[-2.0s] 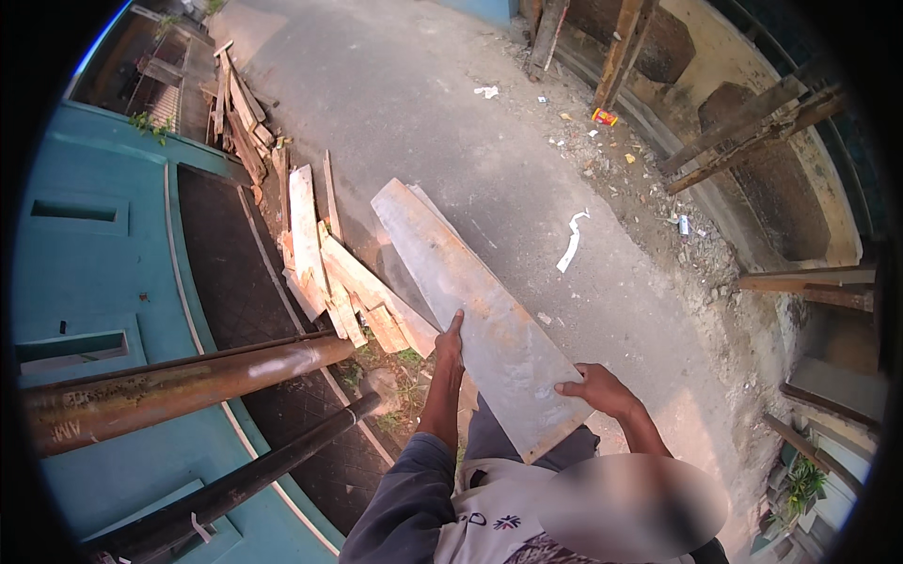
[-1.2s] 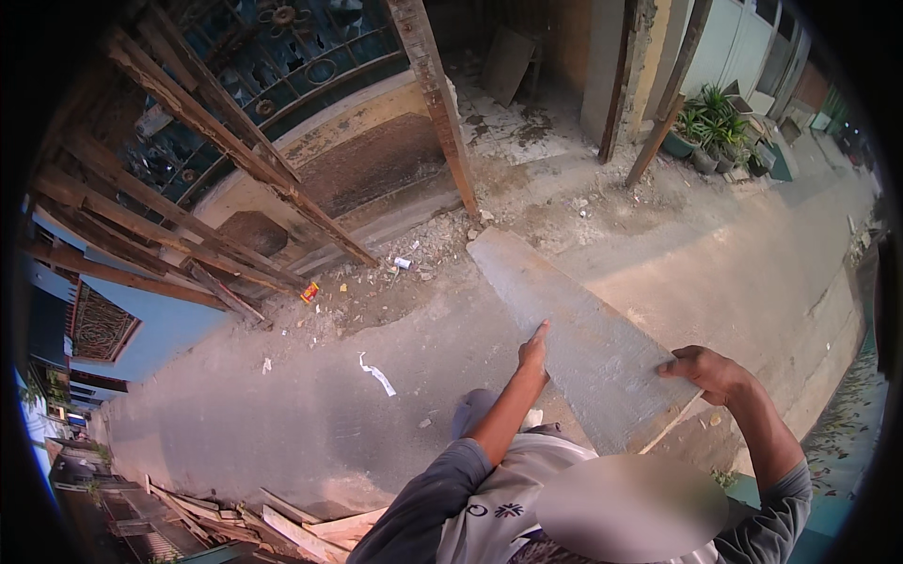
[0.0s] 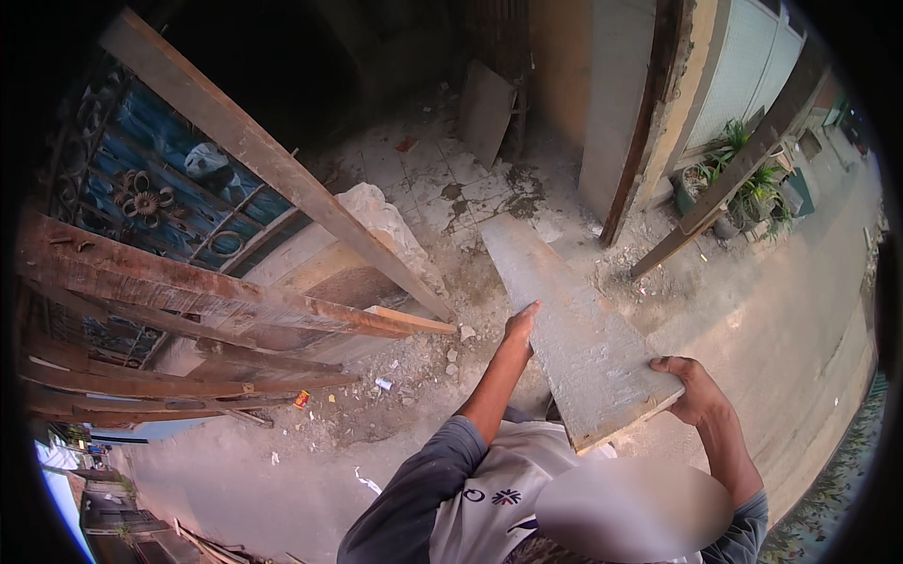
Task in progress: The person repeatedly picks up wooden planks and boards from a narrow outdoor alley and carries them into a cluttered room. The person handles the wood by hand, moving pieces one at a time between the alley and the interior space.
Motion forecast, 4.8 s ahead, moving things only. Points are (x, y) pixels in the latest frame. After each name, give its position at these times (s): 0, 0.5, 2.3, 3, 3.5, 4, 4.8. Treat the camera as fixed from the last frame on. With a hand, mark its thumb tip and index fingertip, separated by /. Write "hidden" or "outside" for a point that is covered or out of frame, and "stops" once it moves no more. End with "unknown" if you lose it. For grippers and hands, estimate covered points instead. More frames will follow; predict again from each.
stack of grey wooden boards: (571, 333) (531, 194) outside (352, 1) (352, 7) (368, 0) (414, 5)
left hand: (541, 300)/(544, 305) (489, 215)/(497, 216) (428, 234)/(435, 242) (393, 190)/(400, 194) (338, 161)/(342, 165) (344, 151)/(349, 154) (346, 112)/(349, 119)
right hand: (658, 361)/(642, 364) (600, 172)/(583, 215) (439, 3)/(449, 4) (390, 3)/(401, 3) outside outside (439, 1)/outside

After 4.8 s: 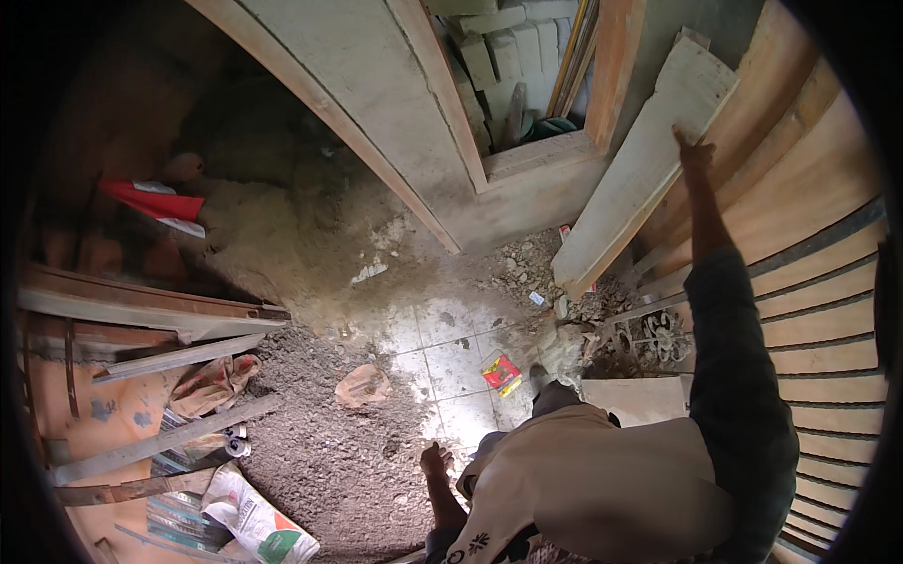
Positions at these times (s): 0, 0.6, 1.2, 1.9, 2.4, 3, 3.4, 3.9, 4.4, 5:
stack of grey wooden boards: (642, 169) (624, 234) hidden hidden hidden hidden hidden hidden hidden hidden
left hand: (434, 439)/(438, 441) (460, 477)/(467, 478) (534, 530)/(532, 535) (578, 524)/(583, 520) (604, 557)/(598, 548) outside (643, 540)/(640, 533) outside/(646, 559) outside outside
right hand: (677, 137)/(703, 150) (498, 395)/(499, 385) (442, 434)/(444, 428) (457, 430)/(456, 426) outside outside (489, 560)/(482, 555) outside outside outside

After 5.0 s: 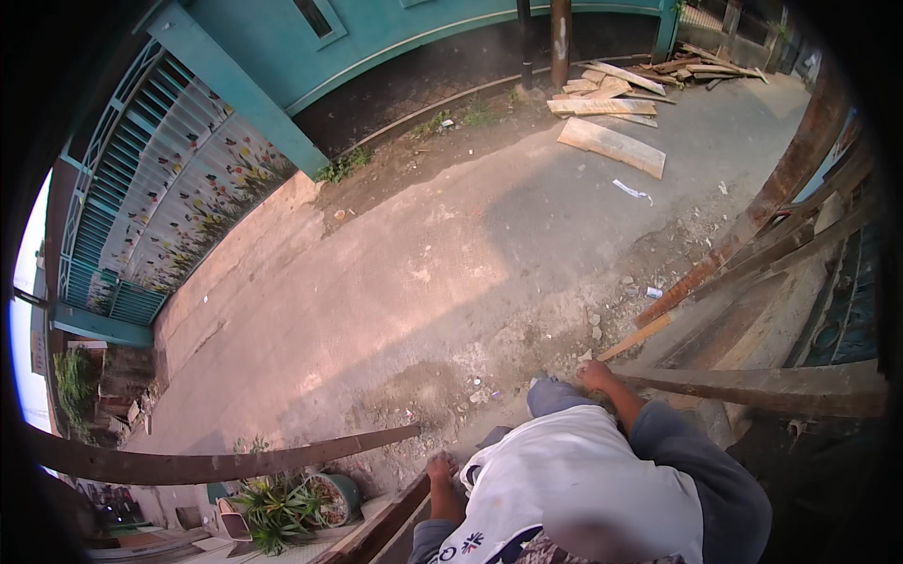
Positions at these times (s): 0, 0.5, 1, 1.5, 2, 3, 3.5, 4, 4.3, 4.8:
left hand: (444, 446)/(445, 447) (445, 388)/(442, 388) (392, 307)/(392, 312) (411, 248)/(413, 252) (423, 226)/(420, 228) (513, 81)/(512, 84) (594, 65)/(596, 69) (598, 72)/(599, 76) (629, 59)/(634, 65) (673, 9)/(686, 20)
right hand: (574, 373)/(579, 373) (561, 326)/(565, 323) (552, 324)/(553, 331) (544, 298)/(551, 305) (518, 146)/(523, 152) (581, 125)/(587, 135) (620, 89)/(621, 100) outside/(685, 6) unknown

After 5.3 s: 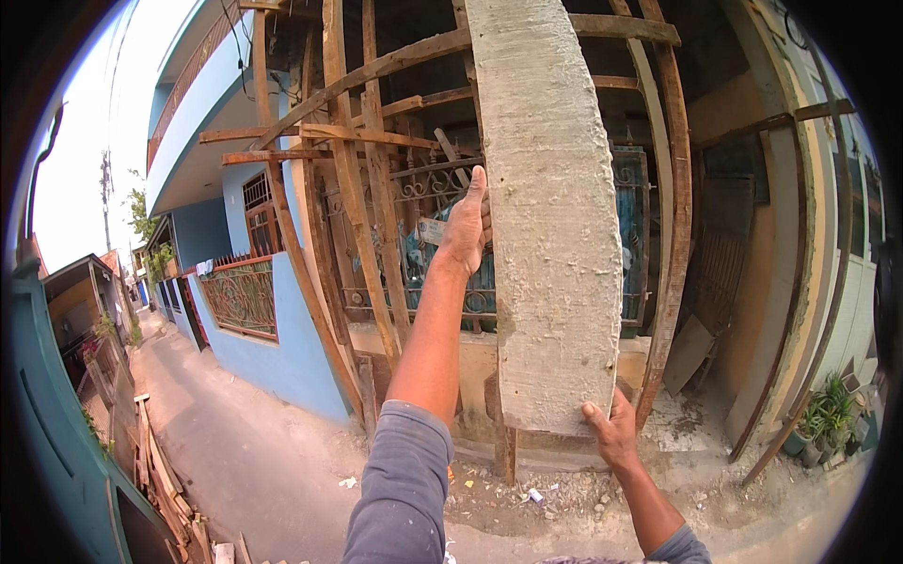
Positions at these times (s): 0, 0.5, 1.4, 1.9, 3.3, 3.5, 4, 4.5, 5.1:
long cement-coated plank: (550, 211) (520, 348) (550, 351) (583, 328) (616, 460) stops
left hand: (478, 178)/(497, 191) (486, 456)/(485, 472) (498, 392)/(495, 382) (595, 376)/(580, 374) outside outside outside outside outside
right hand: (587, 405)/(588, 391) (598, 436)/(606, 419) (558, 437)/(561, 430) (602, 462)/(606, 457) (549, 523)/(554, 522) outside outside outside outside

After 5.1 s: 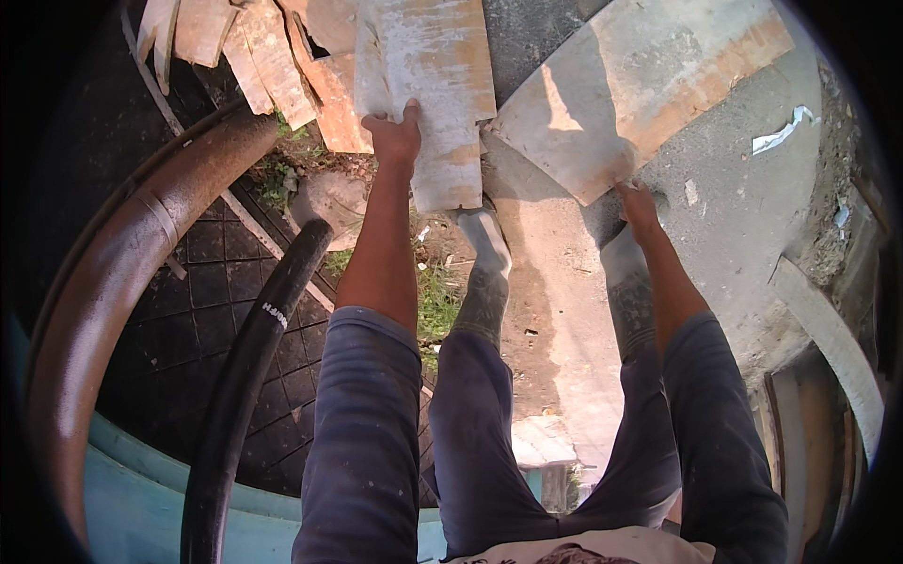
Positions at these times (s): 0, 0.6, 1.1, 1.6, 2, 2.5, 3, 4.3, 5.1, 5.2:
wide grey and orange board: (635, 82) (637, 75) (639, 89) (696, 89) (804, 170) (700, 459) (592, 468) (693, 420) (778, 430) (782, 428)
bundle of narrow stained planks: (430, 78) (418, 46) (449, 43) outside (828, 225) outside (739, 528) (778, 506) (835, 451) (838, 450)
left hand: (407, 103)/(383, 118) (371, 103)/(352, 128) (416, 93)/(377, 89) (469, 108)/(434, 88) (563, 205)/(511, 165) (725, 531)/(729, 471) (756, 515)/(749, 492) (788, 486)/(782, 479) (841, 439)/(837, 436) (843, 438)/(840, 435)
right hand: (612, 177)/(627, 179) (617, 171)/(623, 174) (612, 165)/(614, 170) (688, 216)/(682, 202) (807, 321)/(807, 306) (670, 507)/(674, 495) (575, 495)/(574, 487) (674, 456)/(671, 453) (769, 459)/(768, 454) (773, 457)/(772, 453)

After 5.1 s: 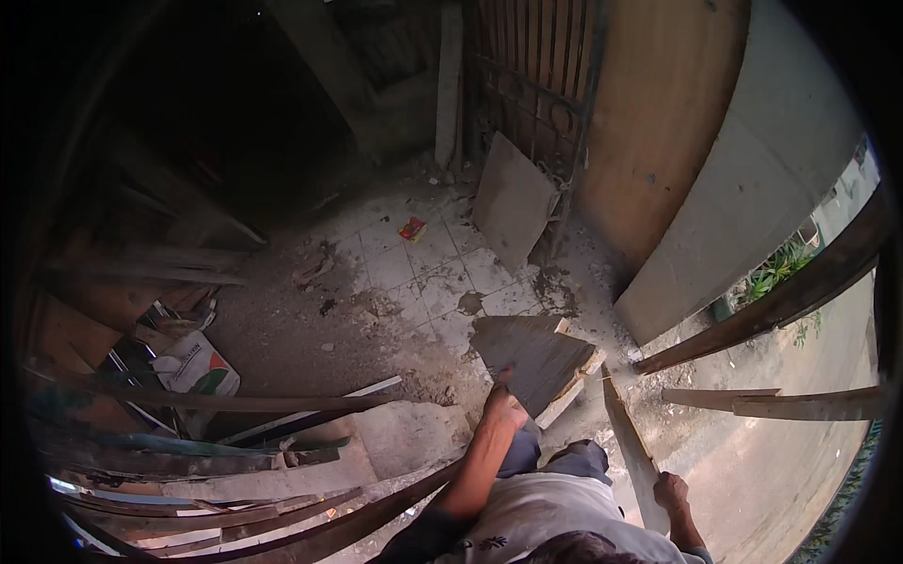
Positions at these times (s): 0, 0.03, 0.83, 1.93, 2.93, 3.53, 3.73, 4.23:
wide grey and orange board: (635, 451) (631, 443) (558, 299) (449, 215) (413, 141) (423, 112) stops
bundle of narrow stained planks: (536, 361) (529, 355) (403, 242) (317, 202) (306, 158) (355, 146) (370, 126) (394, 92)
left hand: (514, 367)/(527, 360) (507, 355)/(521, 348) (387, 257)/(398, 250) (309, 212)/(318, 206) (300, 161)/(305, 161) (341, 148)/(349, 151) (357, 128)/(364, 129) (382, 96)/(388, 98)
right hand: (662, 482)/(659, 480) (659, 472)/(657, 472) (592, 295)/(595, 296) (464, 196)/(471, 197) (401, 109)/(405, 112) (397, 124)/(404, 121) (426, 201)/(437, 204) (413, 184)/(417, 188)

